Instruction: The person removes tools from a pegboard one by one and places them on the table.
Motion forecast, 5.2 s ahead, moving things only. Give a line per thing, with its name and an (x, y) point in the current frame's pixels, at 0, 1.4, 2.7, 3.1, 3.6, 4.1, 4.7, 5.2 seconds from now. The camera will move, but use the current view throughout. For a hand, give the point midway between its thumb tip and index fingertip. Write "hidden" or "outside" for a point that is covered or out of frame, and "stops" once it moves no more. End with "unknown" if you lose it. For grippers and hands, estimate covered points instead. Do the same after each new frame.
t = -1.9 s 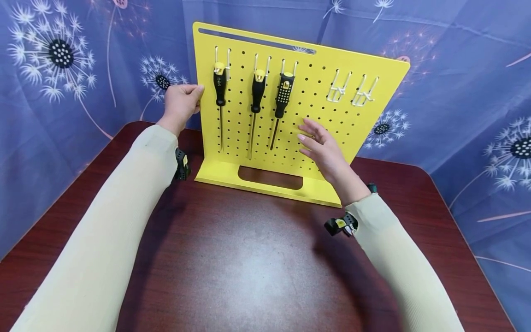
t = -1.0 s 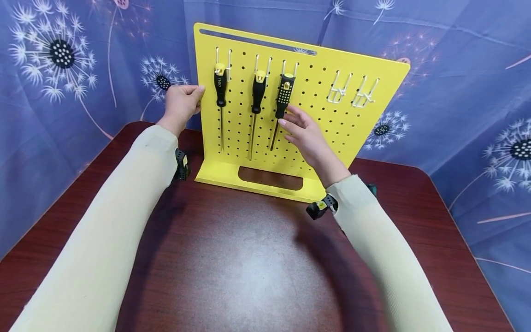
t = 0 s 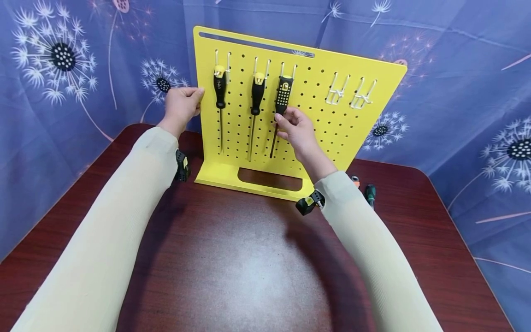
black screwdriver with yellow-dotted handle: (280, 111) (281, 117) (283, 120) (289, 130) (297, 143) (309, 153) (327, 164) (345, 173)
right hand: (279, 113) (281, 120) (285, 123) (290, 132) (299, 145) (311, 155) (330, 166) (347, 174)

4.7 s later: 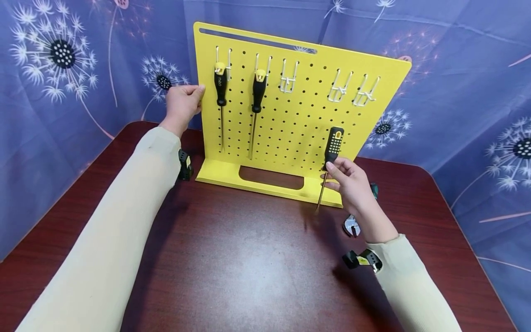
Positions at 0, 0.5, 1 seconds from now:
black screwdriver with yellow-dotted handle: (329, 162) (348, 171) (367, 183)
right hand: (332, 164) (349, 173) (366, 181)

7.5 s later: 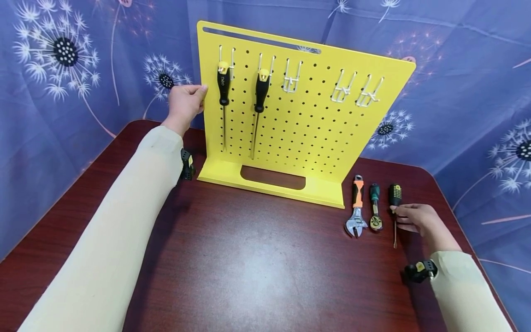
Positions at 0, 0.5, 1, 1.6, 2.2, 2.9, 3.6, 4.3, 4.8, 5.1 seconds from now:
long black and yellow flathead screwdriver: (259, 110) (259, 110) (259, 110) (259, 110) (259, 110) (259, 110) (259, 110) (260, 113) (258, 117) (256, 120)

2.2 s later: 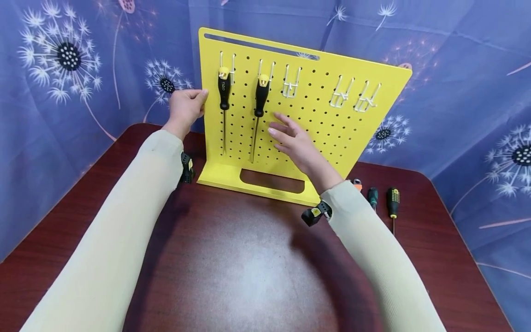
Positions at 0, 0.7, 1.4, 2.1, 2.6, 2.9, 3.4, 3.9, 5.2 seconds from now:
long black and yellow flathead screwdriver: (259, 113) (259, 113) (258, 114) (259, 117) (258, 121) (255, 124) (259, 123) (289, 146) (350, 173)
right hand: (275, 122) (265, 111) (260, 110) (260, 114) (257, 117) (256, 119) (260, 119) (291, 145) (353, 169)

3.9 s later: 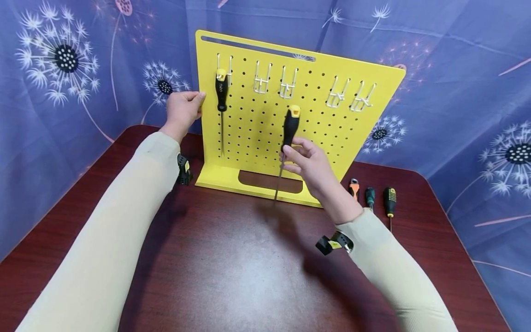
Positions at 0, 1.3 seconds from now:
long black and yellow flathead screwdriver: (286, 147) (346, 172)
right hand: (288, 145) (349, 168)

